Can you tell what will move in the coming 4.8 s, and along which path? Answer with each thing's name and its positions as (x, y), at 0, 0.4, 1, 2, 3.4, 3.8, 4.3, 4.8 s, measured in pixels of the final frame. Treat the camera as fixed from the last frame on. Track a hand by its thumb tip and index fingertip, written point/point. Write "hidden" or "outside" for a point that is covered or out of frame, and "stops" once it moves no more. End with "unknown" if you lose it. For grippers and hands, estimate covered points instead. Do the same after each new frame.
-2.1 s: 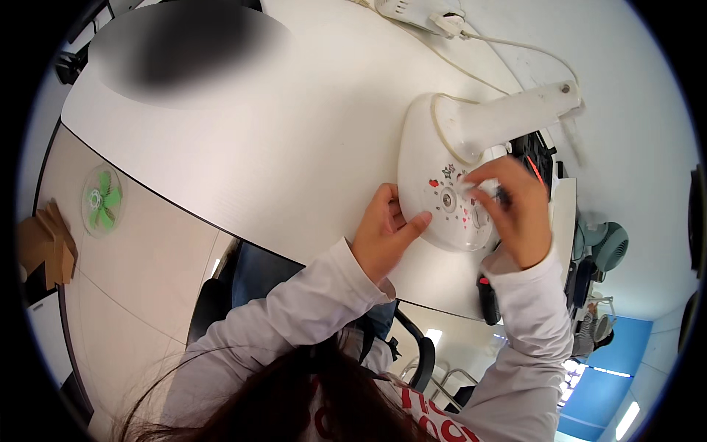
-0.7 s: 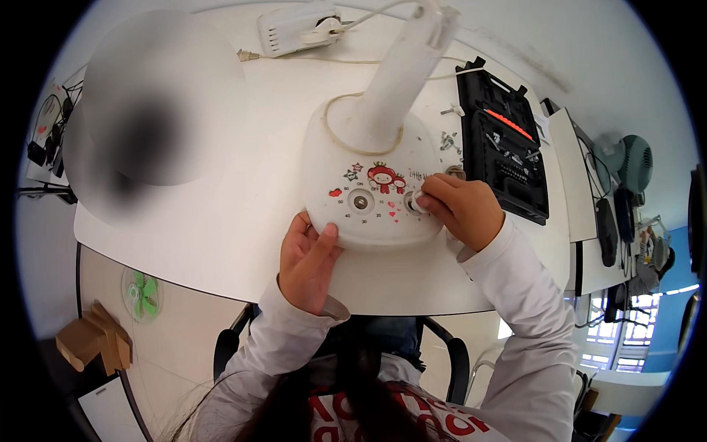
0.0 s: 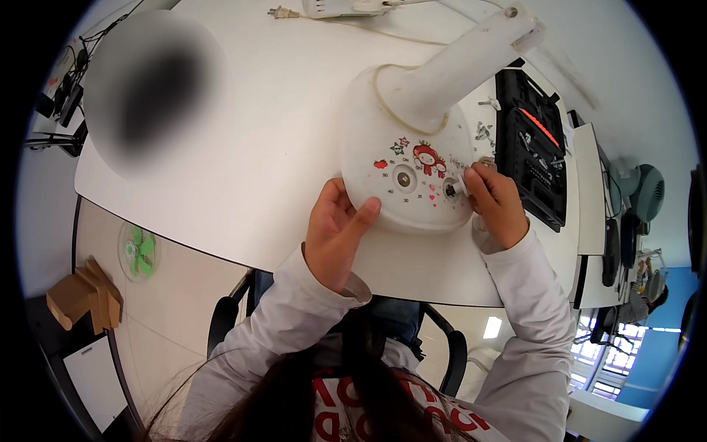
white knob with dark stem: (461, 188) (495, 169) (431, 242) (404, 288) (424, 315) (472, 216) (449, 189) (464, 191)
left hand: (371, 197)/(368, 179) (372, 197)/(368, 177) (383, 242)/(353, 209) (393, 292)/(383, 283) (420, 324)/(392, 309) (376, 250)/(375, 217) (379, 233)/(397, 176) (390, 240)/(397, 174)
right hand: (467, 172)/(468, 192) (503, 156)/(500, 185) (442, 219)/(434, 249) (405, 284)/(406, 284) (432, 294)/(415, 303) (484, 203)/(487, 225) (453, 175)/(470, 187) (464, 180)/(483, 179)

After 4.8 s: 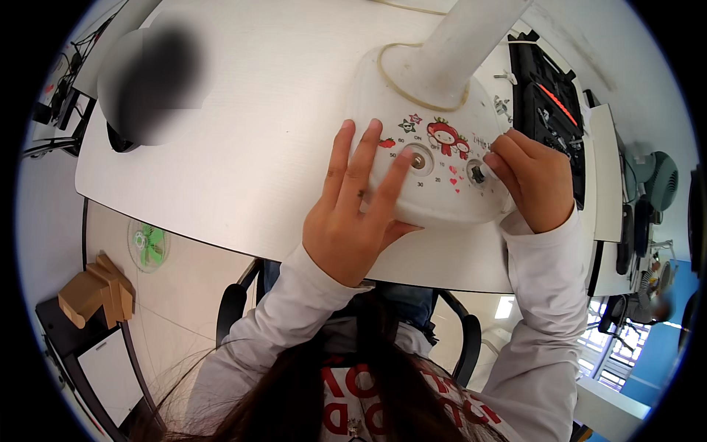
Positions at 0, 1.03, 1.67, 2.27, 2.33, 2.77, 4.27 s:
white fan base with cartoon decals: (433, 119) (438, 130) (438, 129) (437, 129) (436, 128) (408, 112) (398, 108)
white knob with dark stem: (483, 170) (487, 183) (491, 181) (492, 185) (492, 186) (444, 173) (419, 166)
left hand: (403, 223)/(410, 151) (407, 226)/(397, 144) unknown
right hand: (483, 158)/(503, 158) (484, 180)/(500, 164) (490, 180)/(510, 168) (502, 191)/(508, 175) (504, 192)/(507, 175) (476, 181)/(465, 170) (437, 174)/(445, 159)

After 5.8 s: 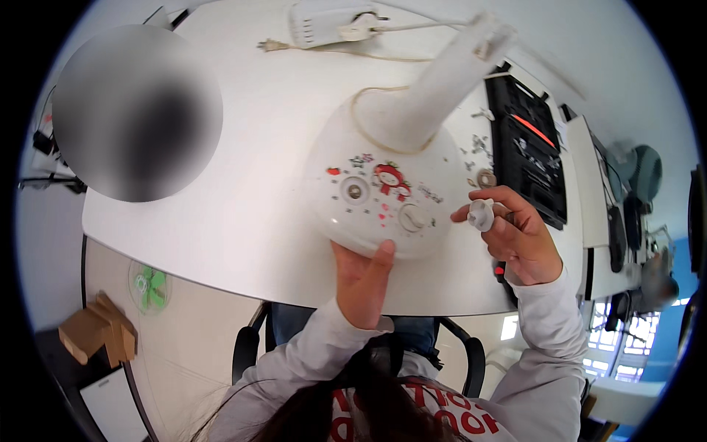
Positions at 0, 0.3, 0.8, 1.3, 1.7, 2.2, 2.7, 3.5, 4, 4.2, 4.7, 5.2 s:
white fan base with cartoon decals: (392, 157) (379, 159) (373, 158) (371, 157) (369, 159) (377, 158) (382, 156) (355, 154) (371, 148) (371, 149) (370, 153) (367, 147)
white plastic timer knob: (481, 214) (387, 197) (353, 188) (341, 190) (346, 192) (329, 191) (328, 189) (335, 194) (338, 193) (338, 193) (326, 173) (326, 173)
left hand: (394, 243)/(359, 198) (380, 242)/(341, 196) (386, 247)/(342, 194) (392, 249)/(345, 201) (395, 251)/(359, 204) (391, 251)/(373, 212) (392, 254)/(375, 212) (359, 231)/(341, 194) (354, 231)/(336, 193) (353, 230)/(335, 193) (326, 215)/(318, 183) (297, 190)/(300, 162)
right hand: (490, 224)/(468, 194) (410, 215)/(395, 177) (386, 205)/(367, 170) (385, 201)/(372, 175) (387, 199)/(401, 186) (374, 198)/(391, 205) (369, 200)/(385, 205) (372, 198)/(380, 188) (366, 202)/(369, 189) (362, 200)/(371, 189) (358, 222)/(374, 201) (522, 278)/(541, 256)

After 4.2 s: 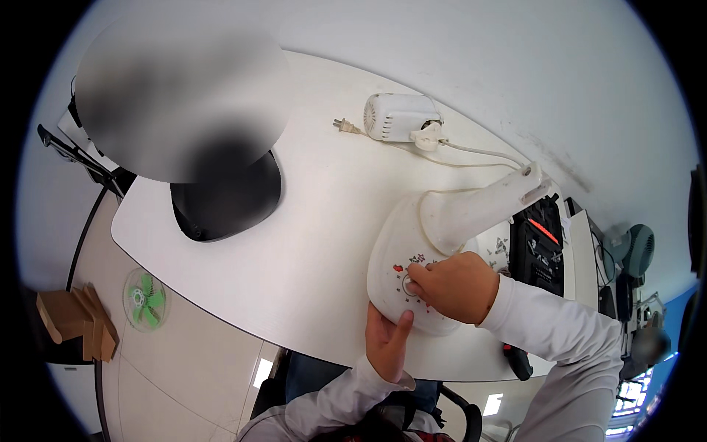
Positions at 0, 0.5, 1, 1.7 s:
black and red cordless screwdriver: (516, 357) (516, 357) (516, 357) (531, 341)
left hand: (410, 311)/(394, 279) (391, 297)/(381, 268) (373, 275)/(371, 249) (400, 287)/(383, 260)
right hand: (418, 288)/(425, 280) (419, 306)/(432, 291) (524, 351)/(540, 334) (519, 370)/(534, 348)

